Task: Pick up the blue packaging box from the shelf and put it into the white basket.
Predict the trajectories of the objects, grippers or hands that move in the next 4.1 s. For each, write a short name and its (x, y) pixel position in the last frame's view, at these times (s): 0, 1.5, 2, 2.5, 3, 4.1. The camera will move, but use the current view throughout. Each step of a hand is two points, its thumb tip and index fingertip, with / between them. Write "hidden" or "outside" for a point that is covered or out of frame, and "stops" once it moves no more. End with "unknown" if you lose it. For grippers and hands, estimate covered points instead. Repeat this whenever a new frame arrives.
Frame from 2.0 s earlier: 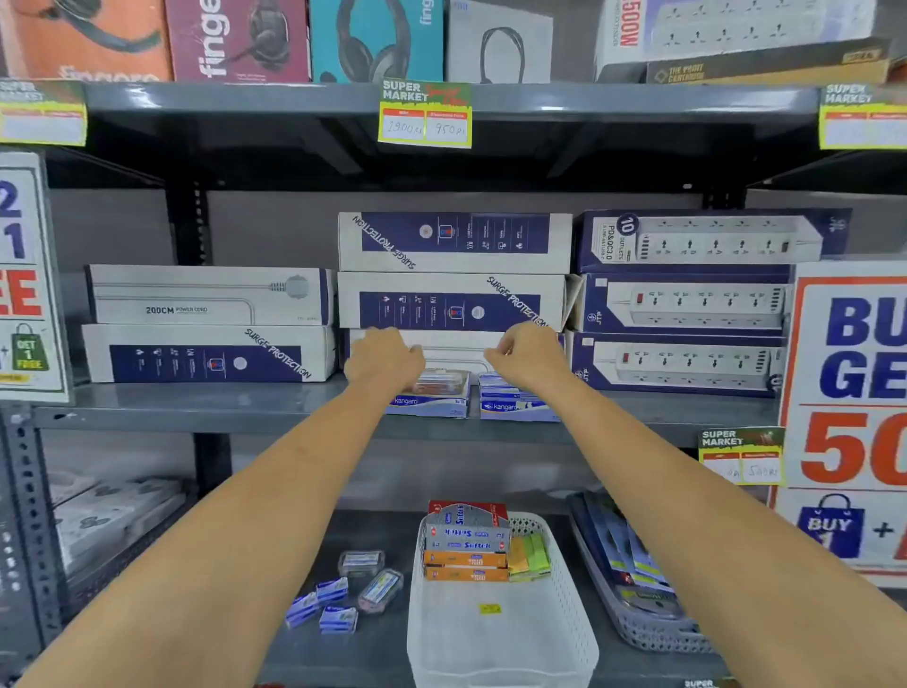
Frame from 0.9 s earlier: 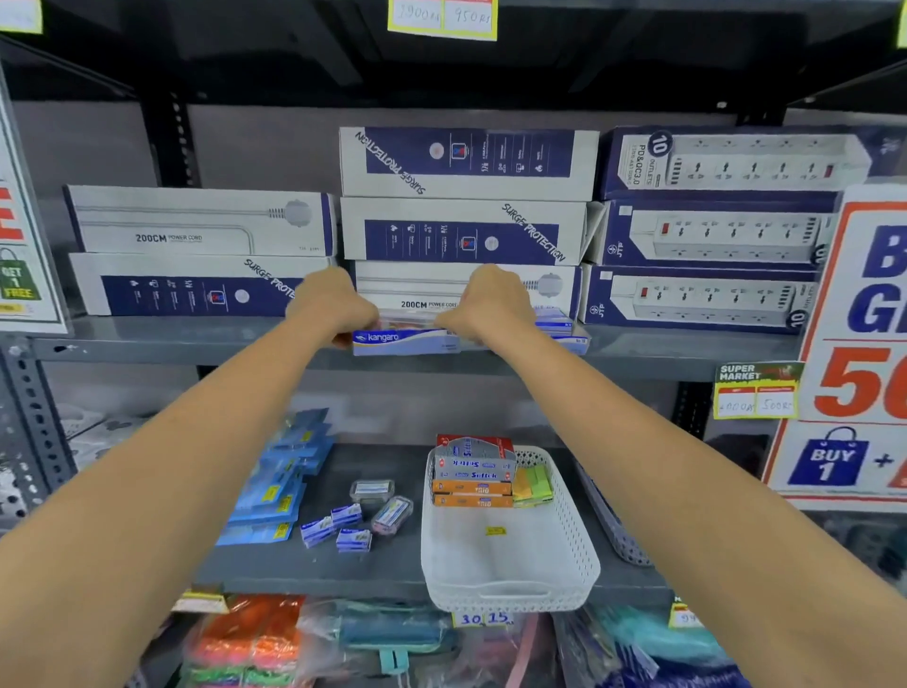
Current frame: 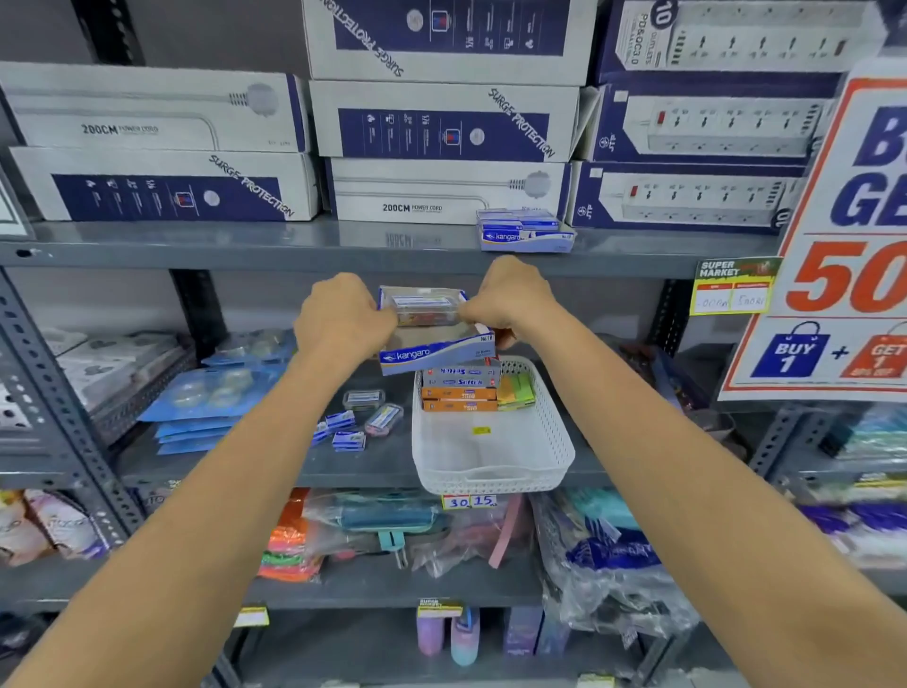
blue cardboard tray with a clear clip case: (431, 329) (453, 443) stops
left hand: (384, 310)/(375, 326) (427, 448)/(415, 432) (413, 442)/(413, 429) (439, 419)/(414, 416) (464, 254)/(450, 269) (484, 216)/(472, 221)
right hand: (460, 315)/(477, 314) (492, 444)/(486, 437) (483, 454)/(488, 442) (489, 427)/(498, 430) (539, 265)/(548, 275) (554, 212)/(578, 216)

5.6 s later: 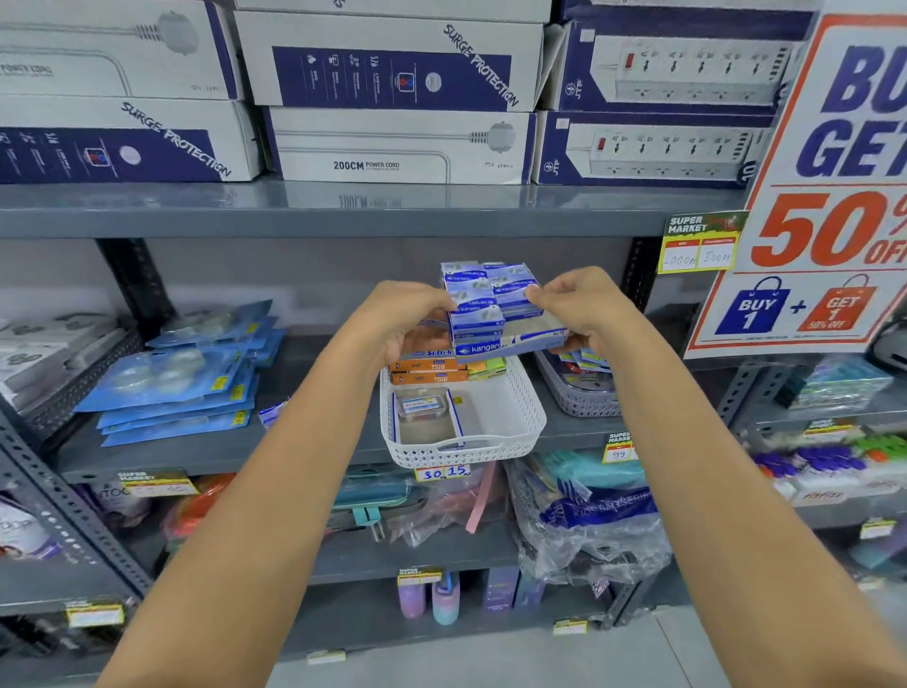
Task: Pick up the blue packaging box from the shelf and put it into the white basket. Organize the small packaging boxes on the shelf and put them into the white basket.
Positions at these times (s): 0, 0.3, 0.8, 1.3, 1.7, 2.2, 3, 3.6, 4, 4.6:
blue Kangaro carton of staple boxes: (496, 311) (492, 346) (497, 382) (491, 401) (487, 410) (483, 413) (483, 405) stops
left hand: (454, 309)/(456, 307) (457, 354)/(456, 340) (468, 383)/(470, 369) (469, 408)/(462, 398) (466, 420)/(465, 412) (452, 416)/(458, 413) (351, 402)/(337, 381) (319, 452)/(275, 404) (327, 452)/(283, 401) (327, 453)/(284, 401)
right hand: (523, 288)/(535, 300) (515, 332)/(523, 343) (523, 374)/(534, 379) (520, 388)/(520, 381) (522, 406)/(517, 401) (488, 428)/(503, 407) (430, 381)/(457, 384) (315, 416)/(330, 407) (314, 423)/(322, 413) (317, 409)/(330, 401)

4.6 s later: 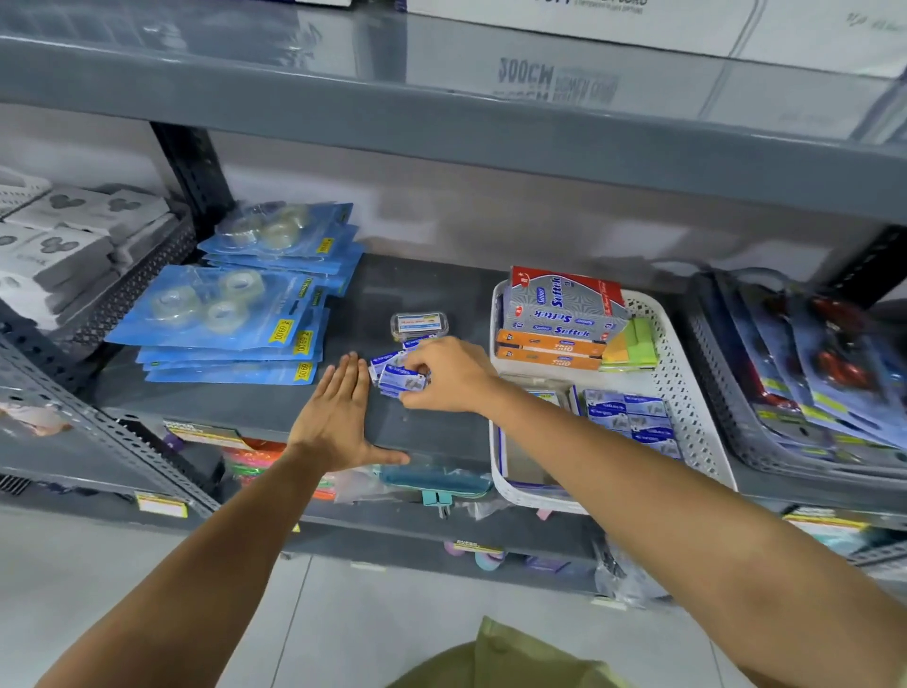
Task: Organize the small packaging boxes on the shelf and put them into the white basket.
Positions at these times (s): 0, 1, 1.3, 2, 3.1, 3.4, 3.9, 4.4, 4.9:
small blue staple box: (402, 380) (663, 457) (664, 468) (660, 467) hidden hidden hidden hidden hidden
small blue staple box: (383, 365) (383, 365) (383, 365) (383, 365) (383, 365) (394, 367) (391, 367) (464, 351) (640, 451)
left hand: (410, 450)/(360, 358) (410, 450)/(363, 356) (410, 451)/(362, 357) (411, 450)/(364, 356) (412, 452)/(362, 360) (410, 451)/(361, 359) (410, 452)/(365, 360) (423, 455)/(381, 372) (504, 483)/(473, 388)
right hand: (406, 395)/(422, 384) (666, 481)/(669, 453) (664, 492)/(660, 461) (653, 493)/(665, 456) (435, 368)/(425, 354) (396, 368)/(394, 357) (391, 382)/(386, 359) (445, 368)/(440, 335) (608, 461)/(598, 420)

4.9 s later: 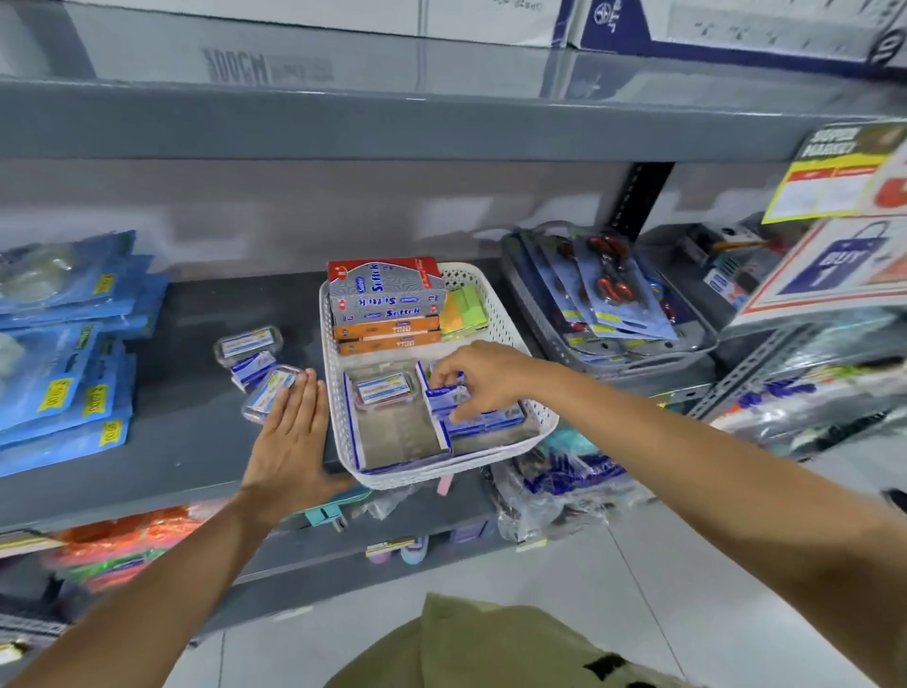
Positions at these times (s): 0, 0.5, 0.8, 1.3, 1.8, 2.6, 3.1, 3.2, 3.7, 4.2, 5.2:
small blue staple box: (452, 401) (466, 432) (472, 437) (468, 439) (461, 438) hidden hidden hidden hidden (470, 440) (470, 440)
small blue staple box: (254, 369) (254, 369) (254, 369) (254, 369) (254, 369) (242, 373) (241, 373) (240, 373) (234, 370) (360, 342) (503, 425)
left hand: (368, 474)/(320, 393) (368, 471)/(340, 393) (368, 468)/(338, 391) (368, 469)/(337, 391) (369, 471)/(339, 392) (242, 482)/(176, 410) (245, 483)/(174, 401) (246, 482)/(174, 400) (245, 481)/(175, 399) (252, 479)/(184, 409) (378, 467)/(333, 381)
right hand: (451, 420)/(437, 387) (473, 447)/(456, 419) (481, 444)/(469, 425) (464, 441)/(458, 424) (453, 447)/(452, 427) (266, 365)/(261, 358) (242, 389)/(244, 363) (244, 393)/(239, 361) (242, 383)/(247, 364) (362, 362)/(374, 340) (517, 432)/(520, 407)

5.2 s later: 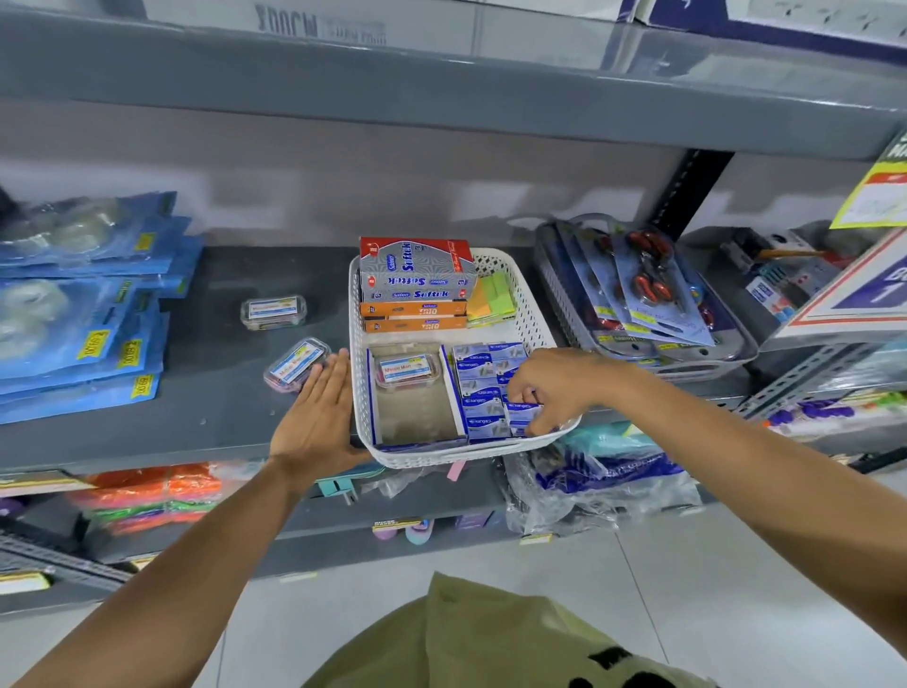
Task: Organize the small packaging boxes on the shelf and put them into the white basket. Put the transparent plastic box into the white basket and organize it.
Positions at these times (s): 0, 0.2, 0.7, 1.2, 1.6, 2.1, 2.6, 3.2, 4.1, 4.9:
clear plastic paper clip box: (296, 365) (296, 365) (296, 365) (296, 365) (296, 365) (296, 365) (296, 365) (301, 364) (360, 359) (420, 328)
left hand: (393, 446)/(356, 356) (393, 448)/(355, 357) (393, 447)/(355, 357) (393, 447)/(355, 359) (393, 445)/(355, 359) (385, 453)/(356, 365) (388, 452)/(354, 365) (302, 391)/(287, 357) (337, 378)/(337, 344) (318, 401)/(292, 368)
right hand: (536, 425)/(542, 401) (539, 423)/(545, 401) (538, 432)/(528, 412) (545, 422)/(552, 410) (530, 419)/(527, 423) (477, 360)/(490, 317) (470, 388)/(476, 346) (443, 374)/(443, 362) (375, 371)/(369, 345) (440, 291)/(416, 307)

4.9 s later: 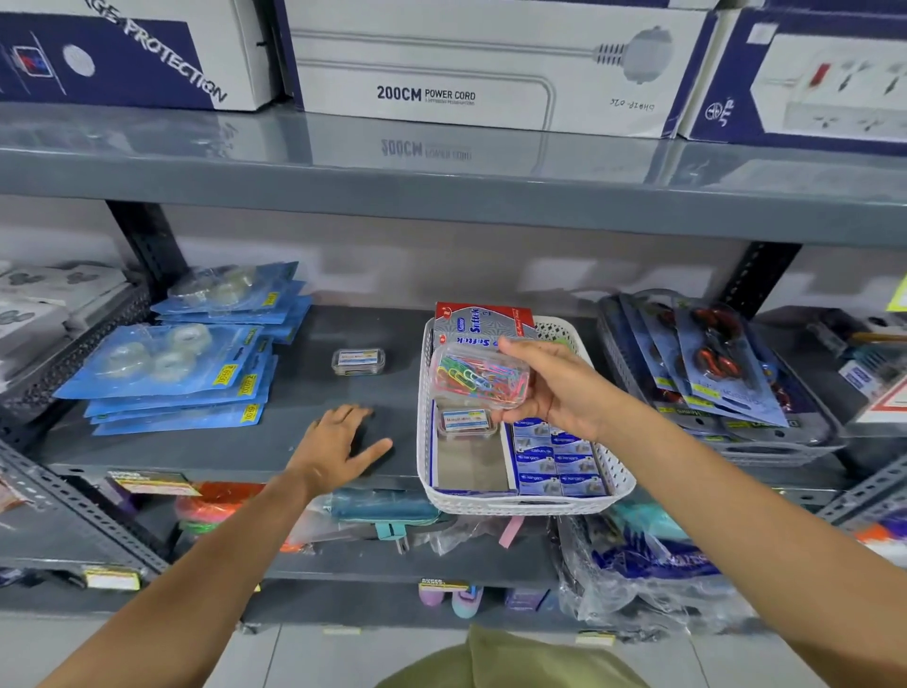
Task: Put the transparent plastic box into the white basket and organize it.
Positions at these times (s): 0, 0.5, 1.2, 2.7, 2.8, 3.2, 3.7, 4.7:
clear plastic paper clip box: (479, 377) (475, 448) (466, 441) (456, 434) stops
clear plastic paper clip box: (359, 360) (359, 360) (359, 360) (369, 367) (374, 364) (418, 394) (472, 469) (473, 467)
left hand: (386, 441)/(368, 410) (367, 431)/(344, 395) (367, 433)/(345, 394) (367, 431)/(334, 386) stops
right hand: (498, 348)/(478, 361) (484, 459)/(492, 449) (471, 463)/(477, 444) (371, 346)/(361, 378) (378, 341)/(365, 372) (428, 394)/(417, 384) (478, 486)/(471, 460) (476, 482)/(460, 462)

